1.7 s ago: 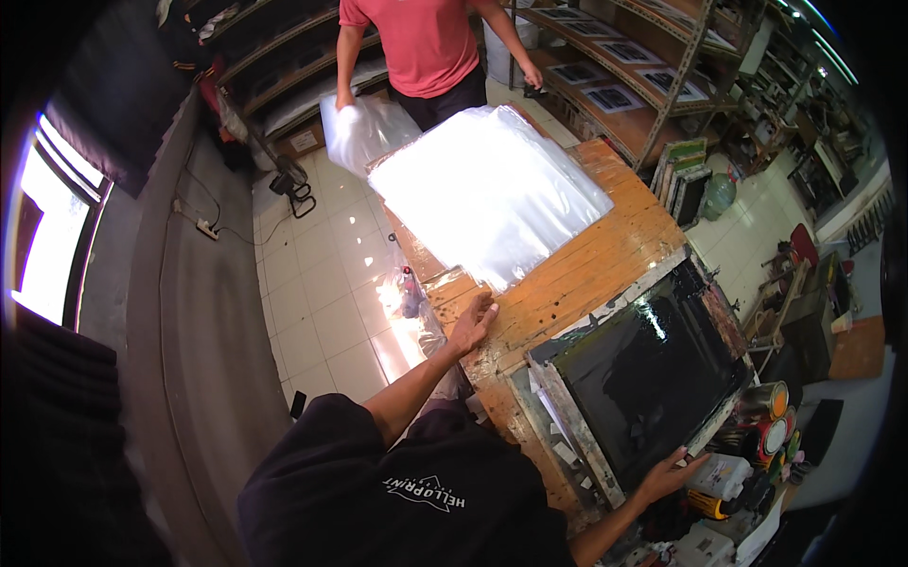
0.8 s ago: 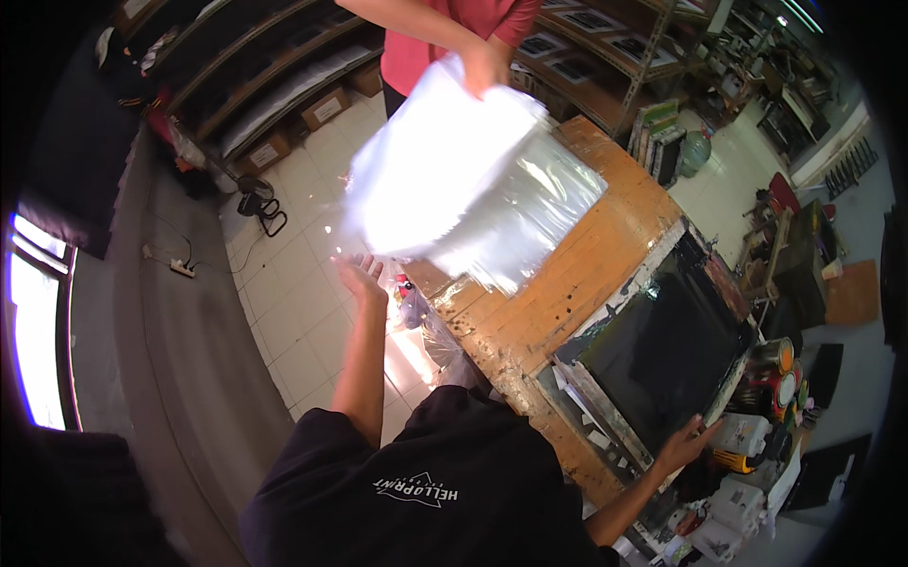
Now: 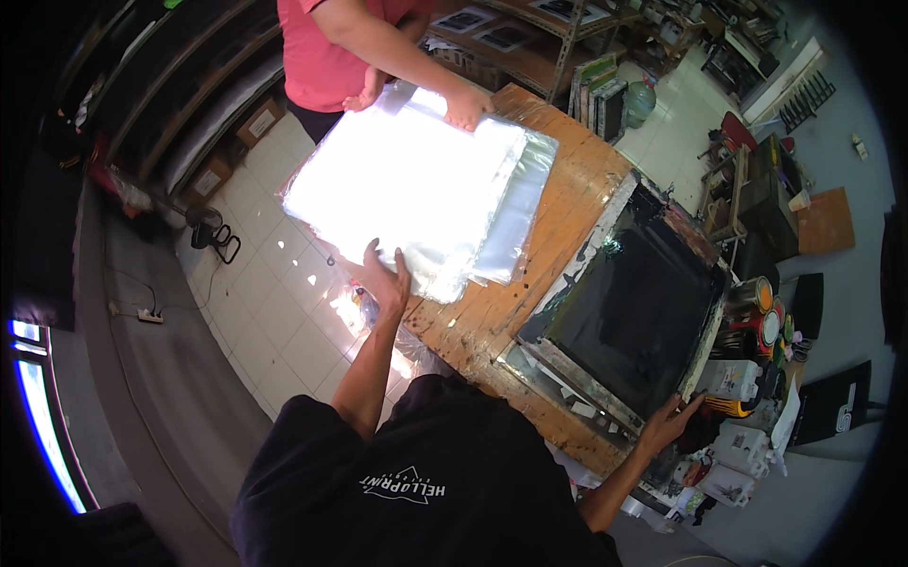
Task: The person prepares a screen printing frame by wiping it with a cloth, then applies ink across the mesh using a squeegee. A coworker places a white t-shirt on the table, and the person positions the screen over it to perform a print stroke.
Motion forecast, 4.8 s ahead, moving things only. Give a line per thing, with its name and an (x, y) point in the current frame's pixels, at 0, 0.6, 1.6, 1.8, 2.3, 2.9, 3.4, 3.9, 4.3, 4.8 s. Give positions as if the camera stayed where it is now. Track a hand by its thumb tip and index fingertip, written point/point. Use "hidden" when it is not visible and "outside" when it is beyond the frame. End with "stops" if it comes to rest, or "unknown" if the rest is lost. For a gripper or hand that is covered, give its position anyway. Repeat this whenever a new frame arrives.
bundle of clear plastic bags: (404, 191) (407, 193) (441, 202) (444, 202) (461, 194) (451, 190) (455, 200) (451, 212) stops
left hand: (401, 250)/(382, 241) (426, 260)/(395, 241) (478, 202)/(455, 173) (488, 199)/(462, 168) (553, 211)/(538, 170) (555, 169)/(537, 136) (477, 209)/(465, 193) (392, 165)/(365, 161) (389, 152)/(364, 139) (404, 133)/(383, 128)
right hand: (681, 396)/(707, 393) (668, 383)/(693, 380) (668, 382)/(690, 378) (667, 385)/(688, 383) (668, 389)/(692, 387) (665, 387)/(688, 385) (659, 371)/(682, 366) (660, 383)/(684, 377) (654, 390)/(679, 386) (653, 382)/(679, 376)

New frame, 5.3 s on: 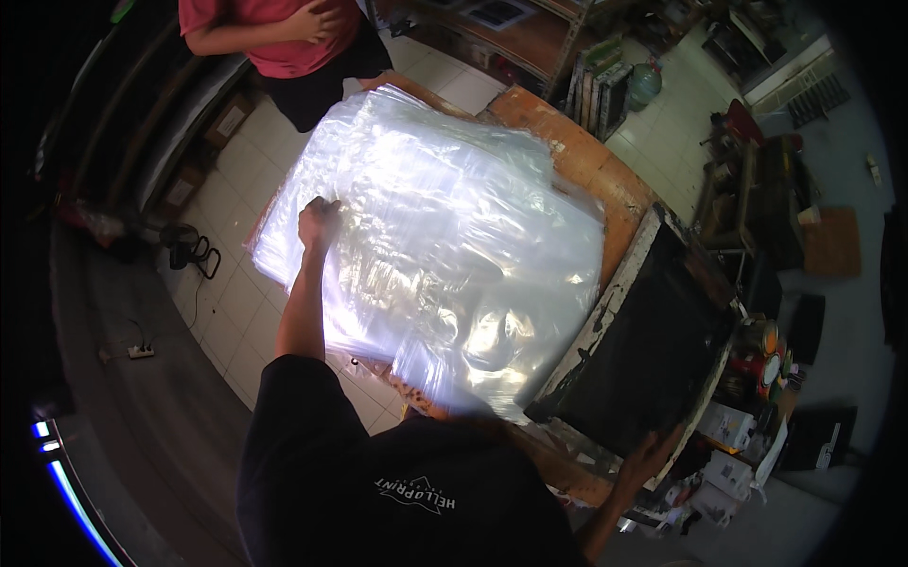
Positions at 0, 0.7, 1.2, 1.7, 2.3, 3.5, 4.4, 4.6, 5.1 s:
bundle of clear plastic bags: (440, 248) (434, 252) (421, 247) (422, 245) (426, 245) (413, 236) (427, 251) (423, 248) (417, 242)
left hand: (338, 205)/(327, 211) (436, 235)/(401, 200) (387, 212)/(350, 180) (477, 362)/(464, 314) (518, 319)/(497, 279) (535, 220)/(519, 186) (490, 364)/(469, 329) (474, 350)/(456, 312) (446, 348)/(421, 301)
right hand: (657, 432)/(680, 422) (646, 450)/(671, 442) (639, 437)/(666, 424) (632, 449)/(661, 436) (631, 453)/(658, 439) (657, 444)/(677, 436) (654, 452)/(677, 440) (645, 451)/(669, 436) (627, 451)/(654, 435)

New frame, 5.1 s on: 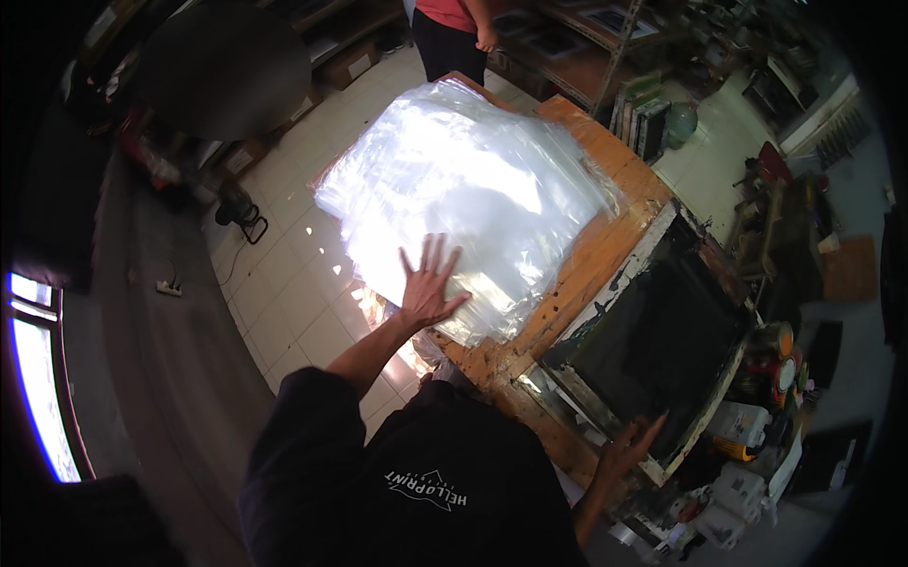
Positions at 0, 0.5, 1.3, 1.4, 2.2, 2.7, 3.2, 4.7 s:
small ink-stained wiping cloth: hidden hidden (657, 403) (658, 397) (662, 405) (685, 393) hidden hidden
white plastic solvent jug: (739, 425) (739, 425) (739, 425) (739, 425) (739, 425) (739, 425) (739, 425) (686, 480)
left hand: (472, 292)/(458, 246) (442, 250)/(422, 217) (523, 298)/(525, 271) (525, 303)/(528, 276) (512, 334)/(510, 310) (513, 360)/(511, 334) stops
right hand: (637, 424)/(666, 410) (638, 417)/(667, 407) (653, 406)/(657, 399) (657, 398)/(660, 393) (655, 413)/(661, 406) (684, 391)/(692, 380) (737, 424)/(752, 448) (694, 447)/(715, 427)

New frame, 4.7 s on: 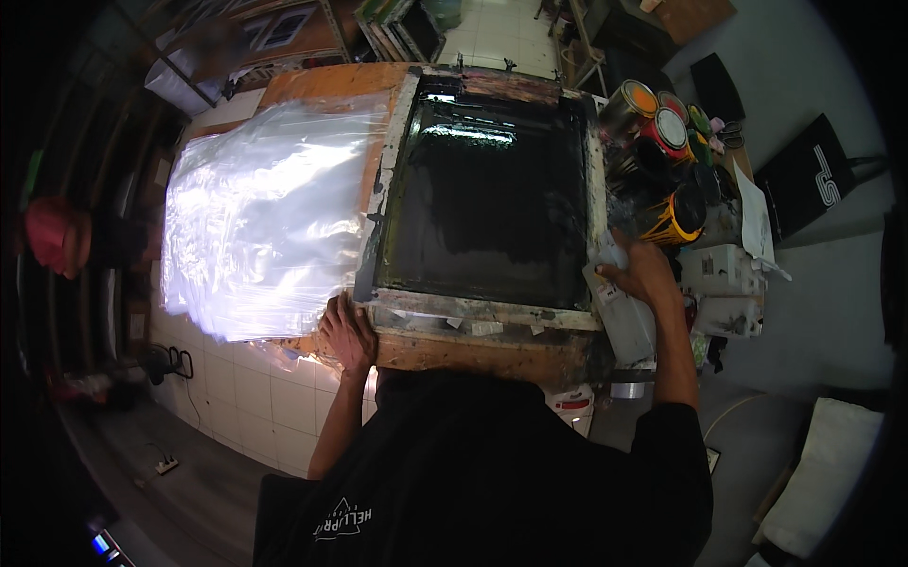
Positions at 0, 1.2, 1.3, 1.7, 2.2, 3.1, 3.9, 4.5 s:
white plastic solvent jug: (624, 309) (649, 220) stops
right hand: (605, 270)/(618, 233) (665, 213)/(695, 208) (659, 211)/(688, 204) (589, 230)/(582, 208) (591, 226)/(581, 208) (585, 236)/(580, 225) (576, 234)/(574, 217) (562, 249)/(559, 240)

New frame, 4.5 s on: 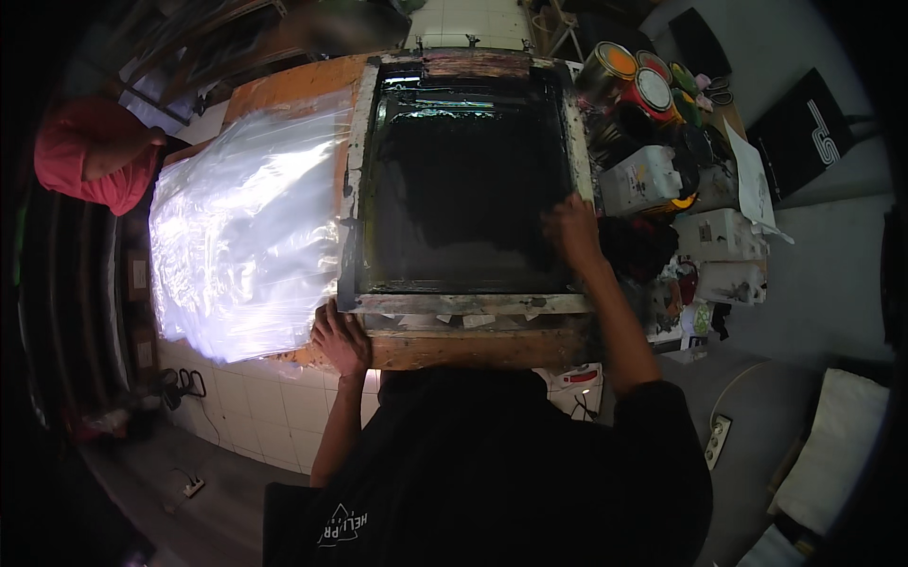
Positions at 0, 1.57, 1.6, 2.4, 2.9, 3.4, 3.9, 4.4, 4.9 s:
small ink-stained wiping cloth: (553, 223) (534, 203) (533, 204) (453, 178) (462, 183) (406, 172) (400, 228) (538, 224) (531, 142)
right hand: (547, 226)/(543, 217) (523, 219)/(521, 204) (524, 218)/(522, 203) (451, 184)/(444, 175) (464, 193)/(456, 186) (411, 181)/(404, 177) (409, 244)/(401, 241) (540, 232)/(536, 228) (533, 146)/(531, 142)

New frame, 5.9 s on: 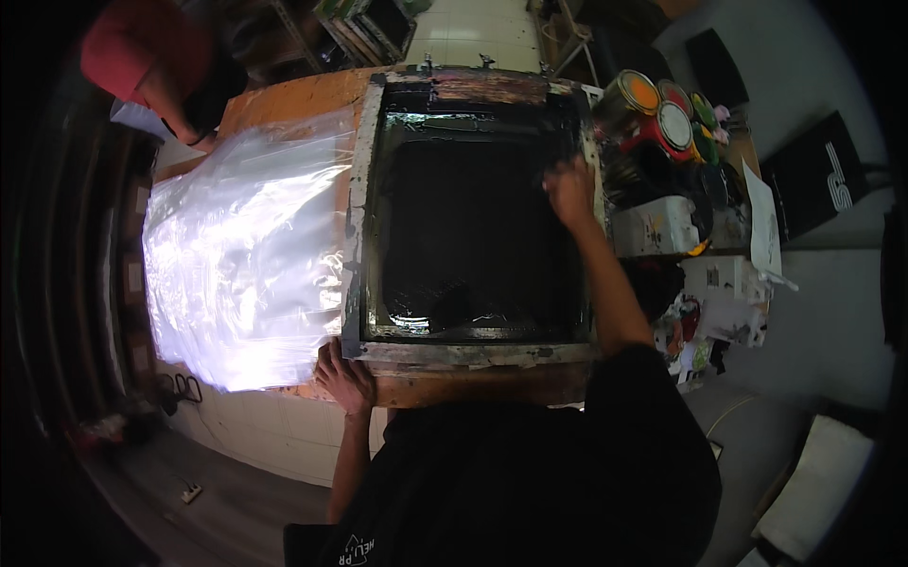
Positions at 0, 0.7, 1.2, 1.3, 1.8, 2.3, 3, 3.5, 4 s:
small ink-stained wiping cloth: (550, 179) (426, 146) (433, 150) (434, 151) (441, 156) (466, 299) (496, 293) (562, 300) (421, 261)
right hand: (551, 185)/(549, 178) (432, 153)/(432, 146) (564, 240)/(568, 228) (554, 276)/(556, 263) (441, 159)/(440, 155) (474, 315)/(462, 312) (492, 307)/(497, 303) (560, 295)/(556, 293) (430, 273)/(422, 269)

